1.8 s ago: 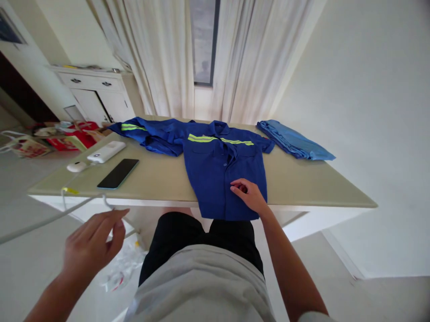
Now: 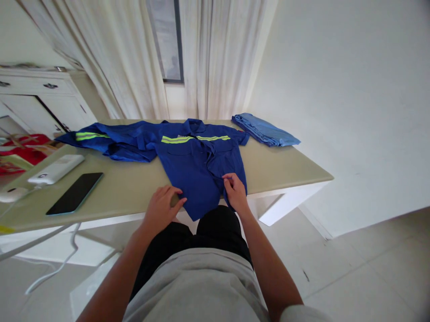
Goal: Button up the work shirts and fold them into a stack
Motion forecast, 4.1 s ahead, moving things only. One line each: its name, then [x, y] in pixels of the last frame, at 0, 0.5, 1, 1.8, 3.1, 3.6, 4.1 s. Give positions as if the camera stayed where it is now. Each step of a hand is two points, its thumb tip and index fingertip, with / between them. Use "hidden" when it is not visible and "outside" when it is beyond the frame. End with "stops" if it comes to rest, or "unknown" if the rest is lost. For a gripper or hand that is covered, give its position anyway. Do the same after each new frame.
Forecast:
left hand: [186, 198]/[182, 192] [186, 174]/[191, 167] [159, 199]/[157, 183] [164, 219]/[168, 197] [205, 161]/[205, 165] stops
right hand: [225, 179]/[223, 178] [221, 178]/[216, 174] [221, 175]/[216, 173] [210, 183]/[207, 173] [208, 176]/[206, 174] [208, 173]/[206, 173] [207, 173]/[206, 174]

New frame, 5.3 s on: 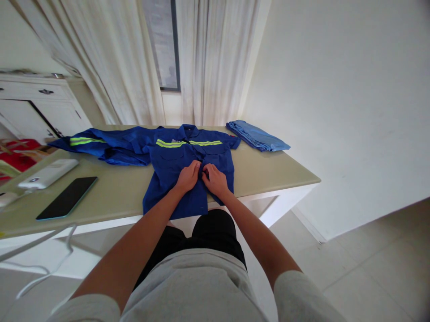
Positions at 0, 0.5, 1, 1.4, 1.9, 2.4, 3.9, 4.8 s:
left hand: [198, 164]/[201, 166] [188, 180]/[186, 178] [113, 158]/[129, 159] [159, 192]/[161, 181] [134, 214]/[141, 211] [102, 206]/[89, 199] [179, 144]/[182, 143] [187, 134]/[190, 133]
right hand: [204, 173]/[203, 171] [217, 171]/[217, 169] [282, 166]/[274, 168] [229, 188]/[224, 184] [260, 189]/[261, 183] [266, 191]/[268, 191] [201, 153]/[204, 149] [207, 151]/[204, 152]

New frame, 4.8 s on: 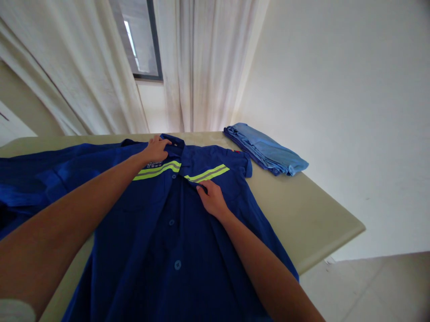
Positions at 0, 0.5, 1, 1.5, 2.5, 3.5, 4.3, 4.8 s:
left hand: [169, 153]/[172, 149] [188, 151]/[184, 155] [175, 176]/[175, 174] [169, 176]/[168, 173] [172, 178]/[175, 175] [190, 181]/[191, 183] [193, 182]/[188, 186] [191, 183]/[186, 186]
right hand: [199, 186]/[195, 187] [192, 185]/[192, 180] [184, 192]/[183, 188] [185, 195]/[186, 186] [199, 183]/[198, 176] [188, 187]/[191, 178] [193, 185]/[195, 178] [202, 177]/[203, 176]

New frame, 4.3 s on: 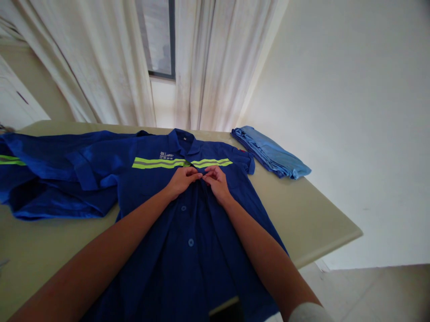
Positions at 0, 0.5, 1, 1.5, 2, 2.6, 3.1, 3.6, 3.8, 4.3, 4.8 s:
left hand: [205, 174]/[199, 178] [203, 175]/[197, 178] [201, 175]/[197, 174] [187, 159]/[187, 160] [186, 172]/[188, 169] stops
right hand: [203, 177]/[206, 171] [212, 172]/[214, 170] [212, 176]/[203, 170] [205, 178]/[202, 174] [212, 176]/[206, 172] [197, 183]/[198, 179] [204, 186]/[202, 187] [208, 180]/[208, 182] [209, 179]/[208, 182] [209, 188]/[210, 188] [210, 189]/[209, 185]

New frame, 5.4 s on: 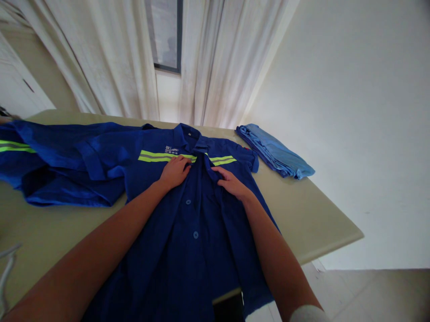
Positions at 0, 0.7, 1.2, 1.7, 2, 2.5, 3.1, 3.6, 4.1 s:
right hand: [219, 183]/[207, 169] [212, 166]/[203, 158] [200, 162]/[196, 160] [197, 166]/[195, 165] stops

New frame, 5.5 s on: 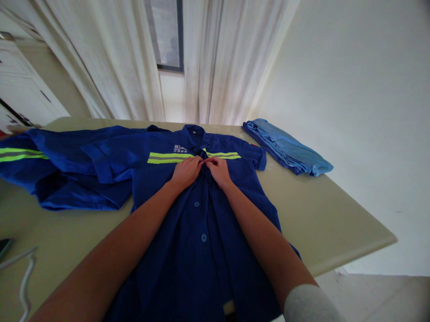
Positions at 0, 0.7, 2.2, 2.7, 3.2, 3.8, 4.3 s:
left hand: [201, 163]/[201, 162] [196, 157]/[199, 158] [210, 185]/[209, 184] [207, 185]/[209, 183] [207, 186]/[208, 186] [207, 181]/[207, 179] [207, 185]/[207, 182]
right hand: [207, 163]/[203, 162] [216, 181]/[212, 178] [218, 178]/[215, 178] [215, 184]/[210, 182] [212, 185]/[208, 185] stops

